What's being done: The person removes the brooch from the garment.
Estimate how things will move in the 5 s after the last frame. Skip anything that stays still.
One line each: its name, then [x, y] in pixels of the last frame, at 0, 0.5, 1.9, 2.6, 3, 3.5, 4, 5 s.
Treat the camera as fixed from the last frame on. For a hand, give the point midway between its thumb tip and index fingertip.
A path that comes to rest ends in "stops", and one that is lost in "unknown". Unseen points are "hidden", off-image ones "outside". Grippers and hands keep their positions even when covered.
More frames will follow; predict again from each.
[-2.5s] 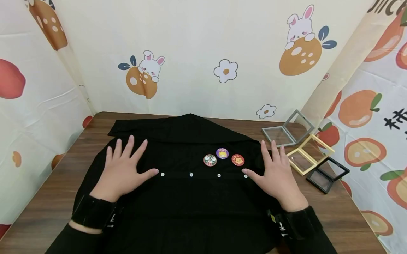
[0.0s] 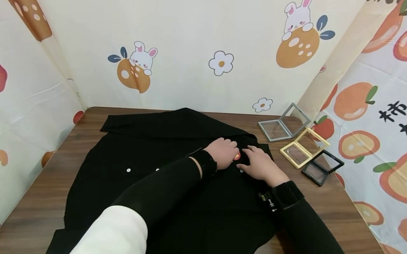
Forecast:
red round badge with yellow flower: [236, 155] hidden [231, 145] [229, 146] [229, 147] [228, 147] [227, 147] hidden
left hand: [235, 158] [237, 158] [229, 144] [229, 151] stops
right hand: [241, 158] [242, 159] [232, 162] unknown

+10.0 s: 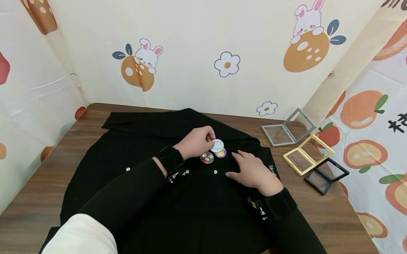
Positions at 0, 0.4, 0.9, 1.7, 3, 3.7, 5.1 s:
red round badge with yellow flower: [217, 145] [204, 134] [203, 137] [209, 141] [209, 142] [208, 142] [209, 147]
left hand: [213, 141] [197, 134] [196, 139] [201, 146] [202, 146] [202, 143] [203, 147]
right hand: [230, 164] [213, 148] [205, 141] [209, 144] [209, 143] [207, 144] [211, 143]

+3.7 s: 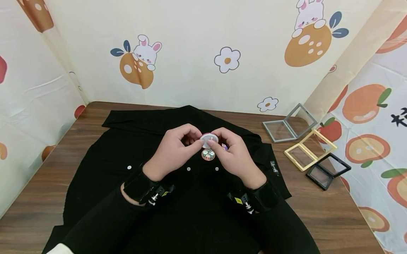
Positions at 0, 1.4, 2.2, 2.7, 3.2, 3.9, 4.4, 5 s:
red round badge with yellow flower: [209, 140] [210, 145] [211, 149] [212, 151] [224, 157] [257, 130] [276, 115] [281, 120]
left hand: [203, 140] [204, 145] [205, 150] [206, 151] [202, 153] [196, 155] [194, 156] [192, 157]
right hand: [208, 141] [212, 140] [209, 148] [210, 150] [221, 155] [248, 132] [276, 117] [285, 125]

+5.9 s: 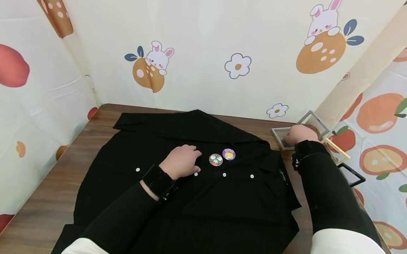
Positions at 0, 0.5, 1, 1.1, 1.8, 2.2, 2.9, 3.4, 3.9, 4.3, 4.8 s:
left hand: [200, 163] [200, 163] [200, 162] [200, 162] [201, 163] [201, 162] [201, 163] [221, 156] [227, 153] [227, 156] [230, 153]
right hand: [293, 138] [291, 141] [293, 139] [293, 139] [291, 138] [283, 129] [252, 138] [233, 151] stops

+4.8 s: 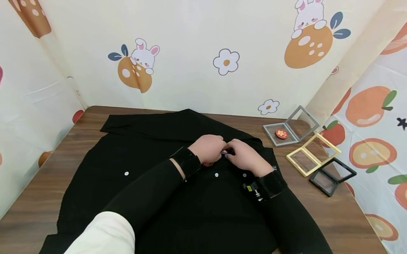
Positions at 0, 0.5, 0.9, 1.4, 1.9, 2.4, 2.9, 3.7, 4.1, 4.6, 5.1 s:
purple and yellow round badge: [223, 152] [224, 146] [220, 143] stops
left hand: [221, 152] [222, 146] [218, 141] [220, 138] [218, 150] stops

